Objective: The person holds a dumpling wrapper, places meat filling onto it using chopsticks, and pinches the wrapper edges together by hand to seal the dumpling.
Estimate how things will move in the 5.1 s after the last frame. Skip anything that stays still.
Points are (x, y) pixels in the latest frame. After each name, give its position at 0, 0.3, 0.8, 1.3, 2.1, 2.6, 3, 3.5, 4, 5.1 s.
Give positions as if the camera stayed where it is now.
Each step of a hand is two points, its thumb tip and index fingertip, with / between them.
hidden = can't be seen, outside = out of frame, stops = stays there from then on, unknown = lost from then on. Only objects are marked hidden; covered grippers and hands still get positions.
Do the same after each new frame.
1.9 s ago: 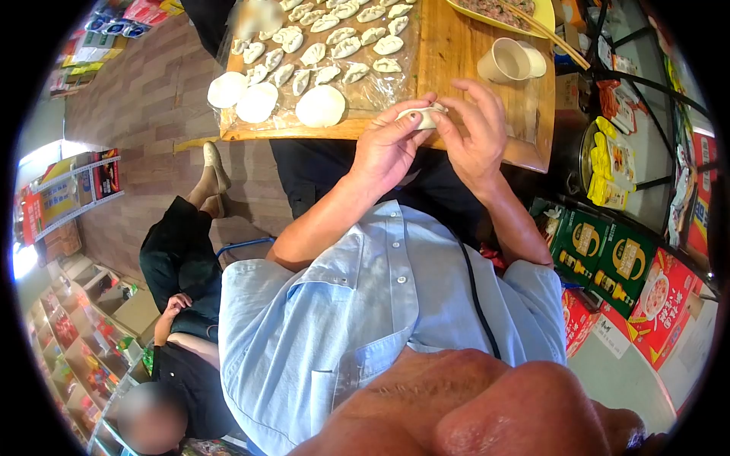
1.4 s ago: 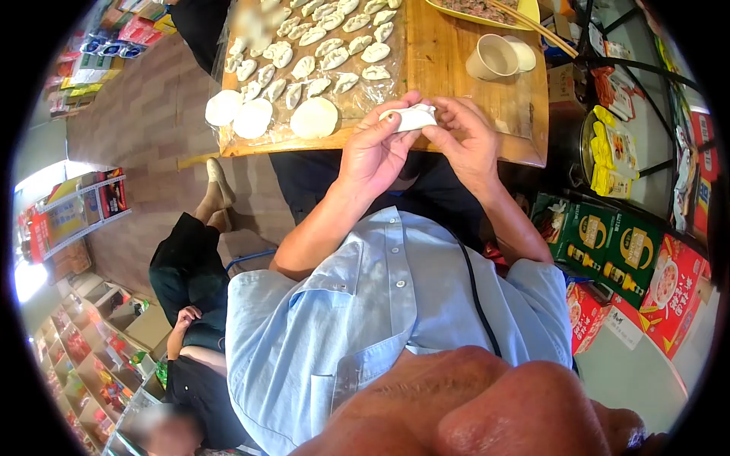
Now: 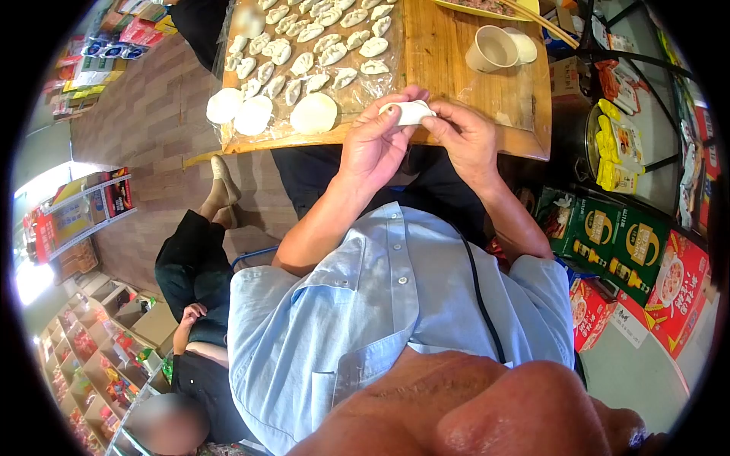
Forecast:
folded dumpling: (408, 112) (406, 112) (409, 112) (406, 113) (404, 113) (404, 112) (401, 114) (401, 107) (387, 119) (403, 105)
left hand: (391, 110)/(403, 97) (391, 109)/(401, 97) (392, 109)/(404, 96) (394, 110)/(406, 98) (395, 111)/(407, 99) (394, 111)/(407, 99) (397, 111)/(408, 90) (387, 112)/(402, 95) (400, 124)/(402, 99) (411, 108)/(415, 95)
right hand: (425, 121)/(428, 109) (424, 121)/(428, 112) (425, 117)/(429, 106) (423, 112)/(425, 104) (417, 110)/(420, 99) (415, 111)/(416, 99) (414, 111)/(415, 103) (422, 101)/(425, 94) (405, 110)/(404, 102) (429, 112)/(431, 99)

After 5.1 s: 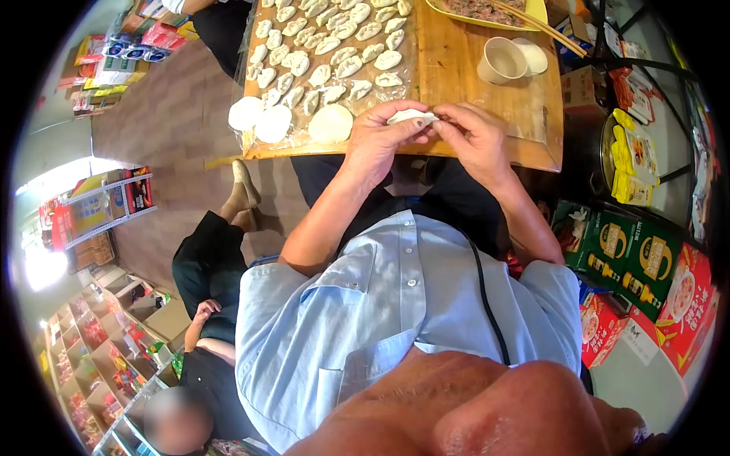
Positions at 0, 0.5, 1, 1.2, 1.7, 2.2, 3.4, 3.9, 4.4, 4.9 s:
folded dumpling: (413, 117) (412, 118) (410, 119) (409, 119) (416, 124) (409, 123) (408, 127) (406, 126) (399, 122) (400, 125)
left hand: (420, 120)/(424, 108) (421, 119)/(426, 114) (417, 117)/(422, 113) (419, 118)/(423, 115) (419, 123)/(427, 120) (408, 117)/(412, 112) (412, 126)/(415, 123) (408, 125)/(413, 118) (399, 123)/(402, 114) (403, 126)/(406, 121)
right hand: (438, 124)/(440, 111) (438, 122)/(441, 114) (434, 126)/(437, 120) (430, 128)/(434, 121) (430, 125)/(433, 115) (427, 124)/(432, 119) (422, 126)/(424, 118) (420, 125)/(421, 112) (420, 123)/(417, 112) (414, 128)/(416, 118)

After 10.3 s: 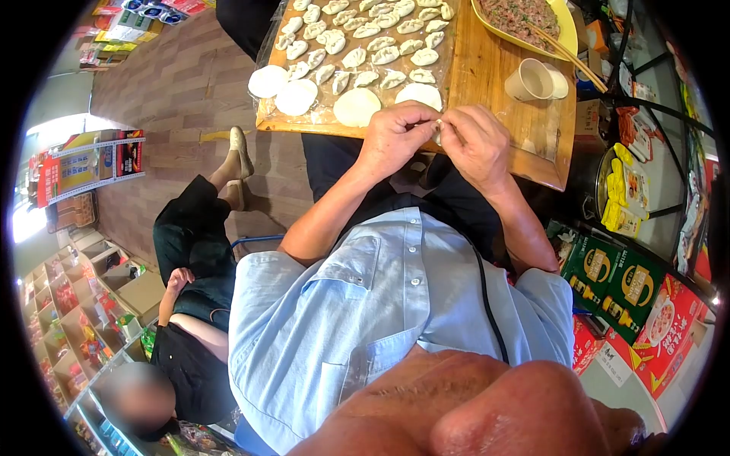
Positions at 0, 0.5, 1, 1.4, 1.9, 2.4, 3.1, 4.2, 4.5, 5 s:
folded dumpling: (438, 129) (440, 129) (437, 107) (440, 101) (439, 101) (438, 111) (435, 108) (432, 100) (425, 101) (418, 99)
left hand: (435, 128)/(438, 121) (430, 122)/(434, 119) (424, 96)/(428, 93) (430, 98)/(433, 86) (426, 95)/(431, 88) (434, 108)/(437, 97) (430, 104)/(432, 95) (423, 101)/(428, 92) (416, 104)/(424, 80) (408, 97)/(418, 87)
right hand: (448, 123)/(450, 118) (456, 119)/(455, 107) (452, 117)/(456, 106) (459, 110)/(463, 105) (454, 111)/(463, 100) (450, 109)/(456, 103) (445, 109)/(449, 101) (438, 103)/(442, 92) (436, 102)/(438, 92) (429, 100)/(430, 89)

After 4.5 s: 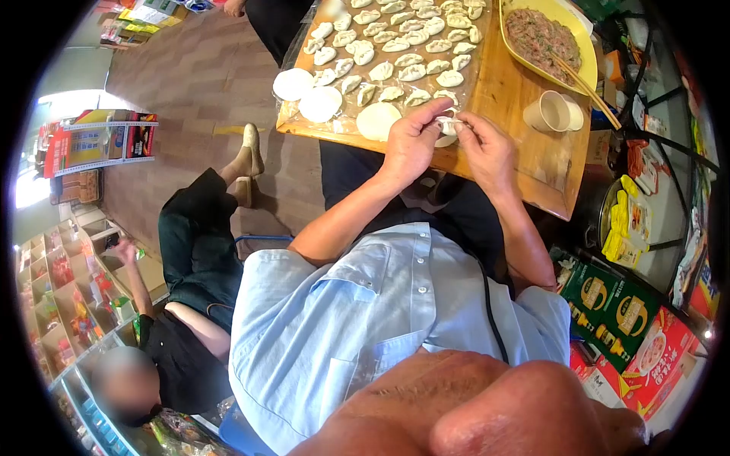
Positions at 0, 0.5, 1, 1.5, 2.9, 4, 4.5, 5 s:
folded dumpling: (448, 124) (442, 121) (420, 114) (389, 43) hidden hidden hidden hidden
round dumpling wrapper: (443, 136) (443, 136) (443, 136) (443, 136) (443, 136) hidden (443, 142) (454, 147)
left hand: (440, 126)/(449, 103) (432, 118)/(443, 109) (415, 116)/(417, 91) (378, 117)/(374, 92) (406, 175)/(411, 161) (419, 144)/(435, 141) (437, 133)/(451, 134) (448, 132)/(461, 134)
right hand: (459, 126)/(462, 117) (452, 123)/(454, 112) (426, 108)/(421, 102) (394, 36)/(394, 33) (435, 58)/(436, 46) (452, 127)/(453, 117) (460, 162)/(465, 149) (601, 111)/(598, 112)

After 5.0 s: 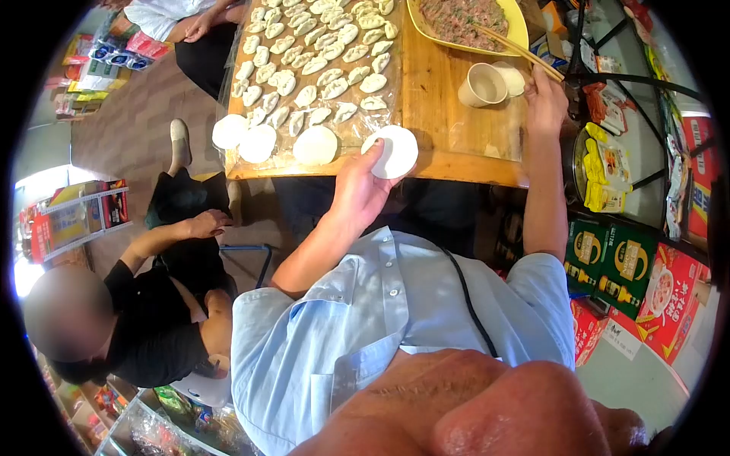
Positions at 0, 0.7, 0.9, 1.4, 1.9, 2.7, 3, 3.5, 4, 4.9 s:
pair of wooden chopsticks: (520, 50) (520, 24) (546, 25) (537, 20) (530, 22) (536, 23) (536, 23) (528, 19) (537, 25) (520, 20)
right hand: (539, 68)/(536, 69) (516, 11)/(514, 15) (542, 12)/(537, 13) (537, 8)/(534, 10) (531, 10)/(530, 11) (547, 14)/(541, 14) (535, 11)/(534, 16) (527, 7)/(522, 8) (538, 11)/(532, 13) (523, 7)/(519, 10)

